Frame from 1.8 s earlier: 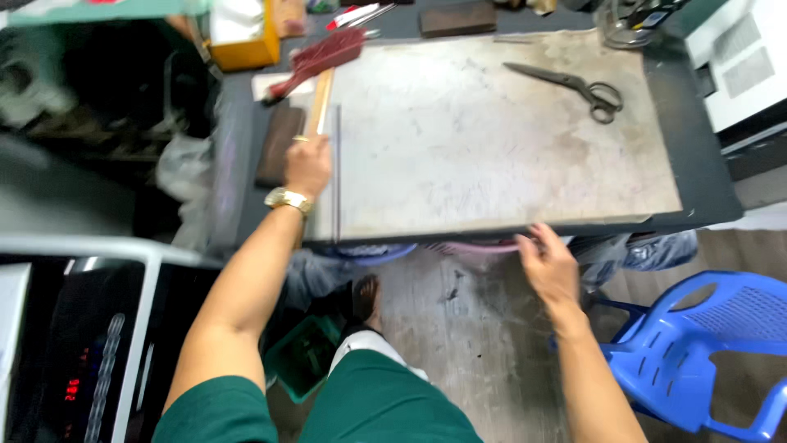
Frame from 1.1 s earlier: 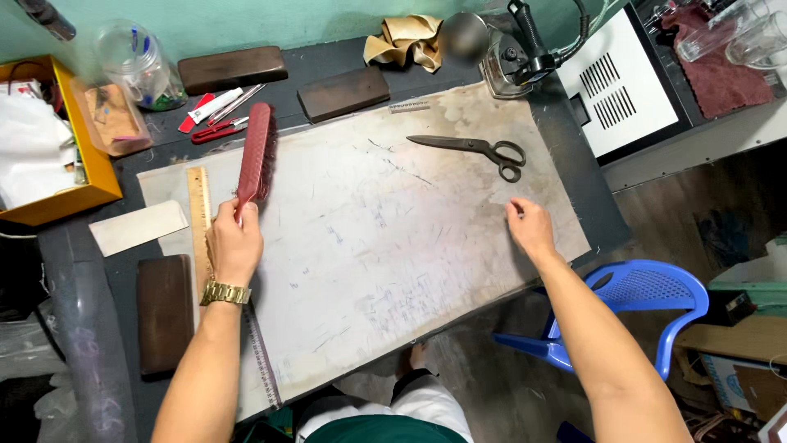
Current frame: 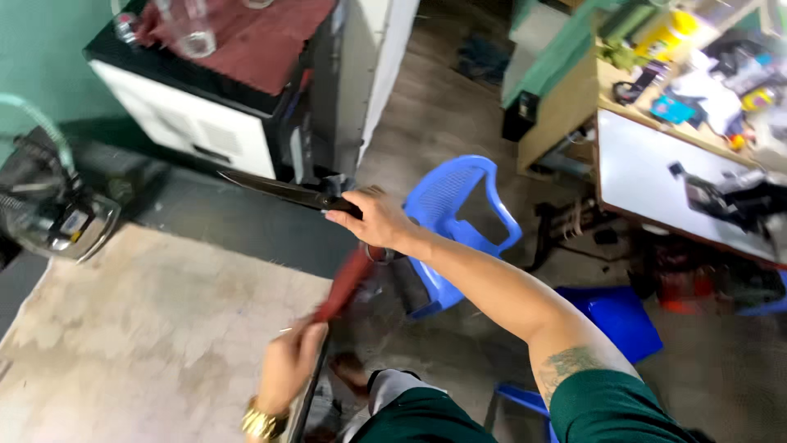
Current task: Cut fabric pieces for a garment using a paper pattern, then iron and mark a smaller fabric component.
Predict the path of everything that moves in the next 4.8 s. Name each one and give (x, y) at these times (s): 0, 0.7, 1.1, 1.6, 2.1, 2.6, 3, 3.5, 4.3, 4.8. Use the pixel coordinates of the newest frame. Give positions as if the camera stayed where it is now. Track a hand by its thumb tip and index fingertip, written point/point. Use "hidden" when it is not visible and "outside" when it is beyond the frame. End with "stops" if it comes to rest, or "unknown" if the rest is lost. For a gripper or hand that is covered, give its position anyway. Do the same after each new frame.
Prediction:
red hand brush: (344, 285) (439, 383) (82, 440) outside outside outside hidden hidden outside outside
large tailor's scissors: (317, 201) (317, 238) (264, 228) (224, 251) (207, 247) (196, 263) stops
left hand: (319, 329)/(321, 319) (403, 409)/(400, 405) outside outside outside outside outside outside outside outside
right hand: (329, 215)/(353, 214) (327, 252)/(351, 249) (274, 233)/(289, 228) (243, 249)/(278, 242) (218, 251)/(233, 233) outside outside outside outside outside/(170, 431)

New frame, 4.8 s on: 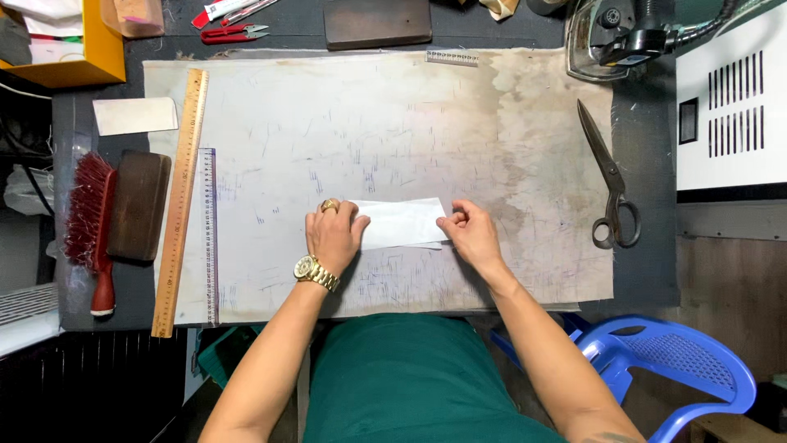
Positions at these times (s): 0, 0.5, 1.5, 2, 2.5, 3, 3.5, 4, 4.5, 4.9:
white fabric piece: (400, 223) (396, 225) (389, 225) (377, 220) stops
dark rectangular pressing block: (378, 22) (378, 22) (378, 22) (378, 22) (398, 23) (399, 202) (333, 226) (265, 239) (350, 223) (402, 215)
steam iron with black handle: (617, 37) (617, 37) (617, 37) (617, 37) (617, 37) (615, 34) (583, 150) (384, 241) (488, 231) (516, 217)
left hand: (367, 218)/(354, 213) (365, 225)/(369, 215) (351, 244)/(362, 222) (344, 225)/(348, 198) (397, 53)/outside (414, 225)/(407, 187) (356, 241)/(333, 210) (289, 254)/(262, 229) (365, 249)/(358, 218) (412, 241)/(419, 211)
right hand: (439, 221)/(452, 206) (430, 231)/(440, 220) (433, 230)/(437, 224) (455, 229)/(464, 219) (609, 53)/(643, 25) outside (587, 105)/(601, 127) (356, 249)/(380, 237) (479, 219)/(499, 214) (513, 196)/(527, 193)

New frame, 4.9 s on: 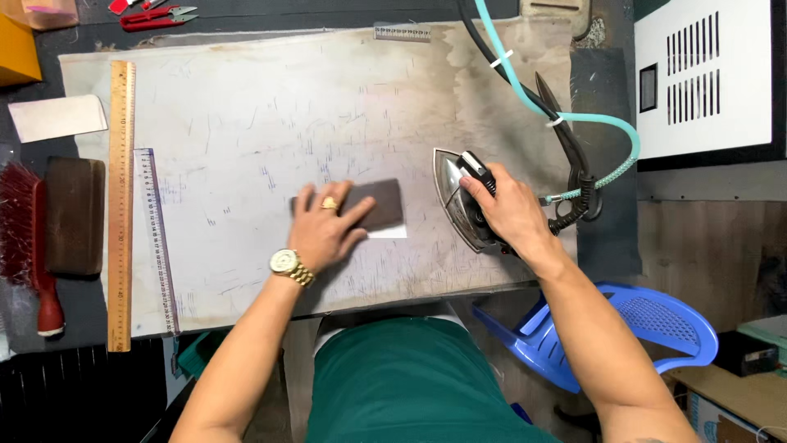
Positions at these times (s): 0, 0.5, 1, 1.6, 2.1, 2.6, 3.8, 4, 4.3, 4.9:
dark rectangular pressing block: (357, 206) (281, 200) (371, 222) (246, 160) stops
steam iron with black handle: (471, 201) (399, 224) (474, 153) (462, 79) (469, 95) stops
cream paper pattern template: (58, 118) (58, 118) (58, 118) (54, 114) (69, 105) (175, 173) (343, 203) (349, 213) stops
blue ballpoint pen: hidden hidden hidden hidden hidden hidden (475, 216) (493, 222) (475, 221) (416, 219)
left hand: (368, 231)/(373, 200) (300, 224)/(278, 197) (380, 245)/(384, 211) (75, 128)/(85, 108) (29, 105)/(34, 101) (144, 172)/(143, 155) (364, 228)/(365, 209) (379, 244)/(375, 223) (384, 249)/(381, 226) (384, 249)/(382, 226)
right hand: (463, 180)/(480, 175) (381, 235)/(399, 213) (462, 117)/(478, 120) (461, 122)/(462, 90) (249, 51)/(254, 52) outside (478, 204)/(465, 198) (506, 200)/(473, 212) (487, 192)/(460, 189) (403, 224)/(400, 210)

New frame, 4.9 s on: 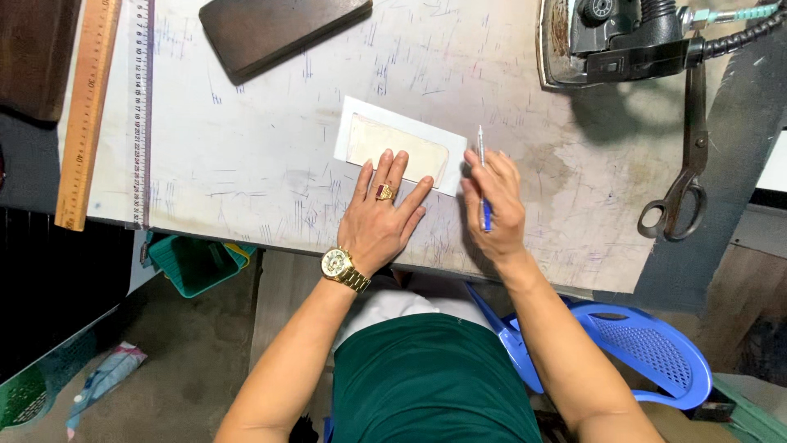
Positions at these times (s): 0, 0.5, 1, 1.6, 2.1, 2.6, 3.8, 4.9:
cream paper pattern template: (397, 150) (397, 152) (398, 152) (400, 150) (398, 151) (397, 151) (383, 156) (390, 175)
blue ballpoint pen: (483, 180) (470, 175) (472, 174) (472, 175) (471, 175) (471, 174) (491, 133) (323, 120)
left hand: (425, 206)/(433, 175) (426, 206)/(435, 179) (426, 206)/(435, 178) (426, 206)/(437, 180) (425, 206)/(435, 179) (426, 206)/(435, 180) (411, 176)/(411, 160) (408, 181)/(418, 168)
right hand: (463, 181)/(468, 161) (449, 178)/(454, 161) (448, 178)/(454, 162) (447, 178)/(457, 161) (447, 178)/(455, 162) (446, 180)/(455, 163) (467, 129)/(474, 104) (316, 146)/(350, 155)

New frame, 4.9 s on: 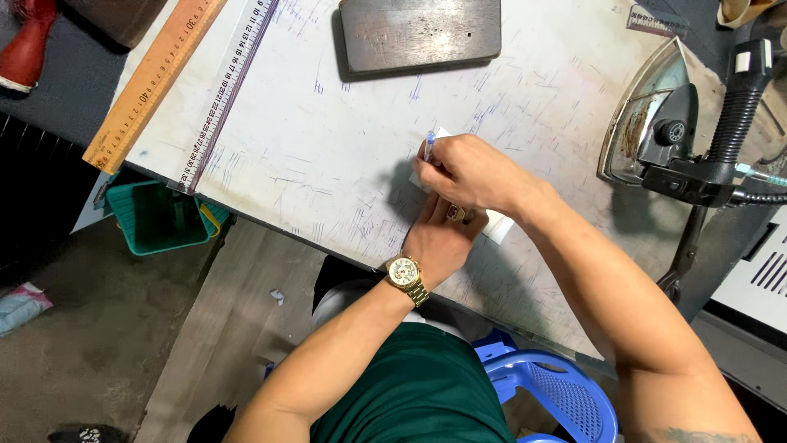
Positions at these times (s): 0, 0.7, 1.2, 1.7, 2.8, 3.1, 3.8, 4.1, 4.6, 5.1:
cream paper pattern template: (482, 218) (461, 182) (486, 221) (490, 217) (448, 179) (448, 180) (463, 192) stops
blue ballpoint pen: (429, 145) (484, 139) (438, 151) (433, 150) (496, 153) (498, 161) (526, 187) (530, 194) (543, 208) (541, 209)
right hand: (414, 167)/(441, 185) (462, 141)/(452, 143) (420, 165)/(443, 176) (412, 166)/(439, 180) (482, 155)/(469, 144) (482, 158)/(473, 156) (511, 183)/(504, 192) (514, 190)/(509, 195) (530, 200)/(521, 204) (527, 199)/(517, 203)

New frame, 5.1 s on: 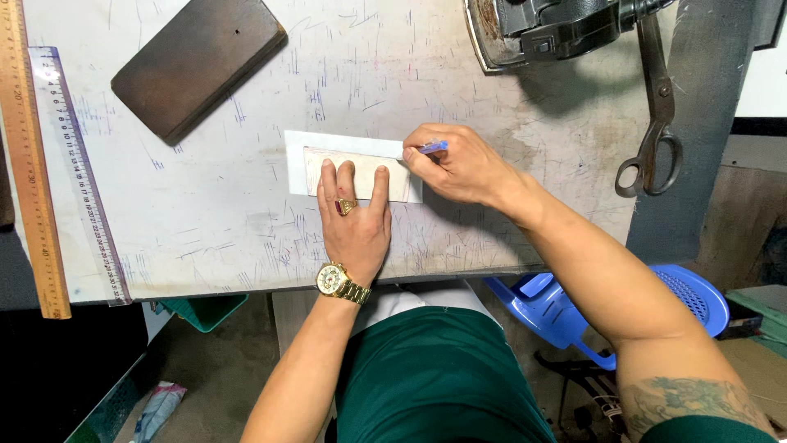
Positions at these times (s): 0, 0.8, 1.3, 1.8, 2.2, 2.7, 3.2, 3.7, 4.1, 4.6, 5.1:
blue ballpoint pen: (428, 149) (434, 151) (445, 154) (445, 183) (445, 175) (446, 157) (434, 150) (436, 152) (444, 167) (445, 158) (435, 236)
right hand: (404, 148)/(402, 156) (414, 150)/(408, 158) (424, 153)/(418, 163) (422, 179)/(416, 184) (423, 170)/(418, 178) (425, 154)/(419, 161) (411, 147)/(406, 155) (414, 148)/(409, 156) (424, 163)/(418, 170) (423, 151)/(416, 159) (415, 232)/(410, 230)

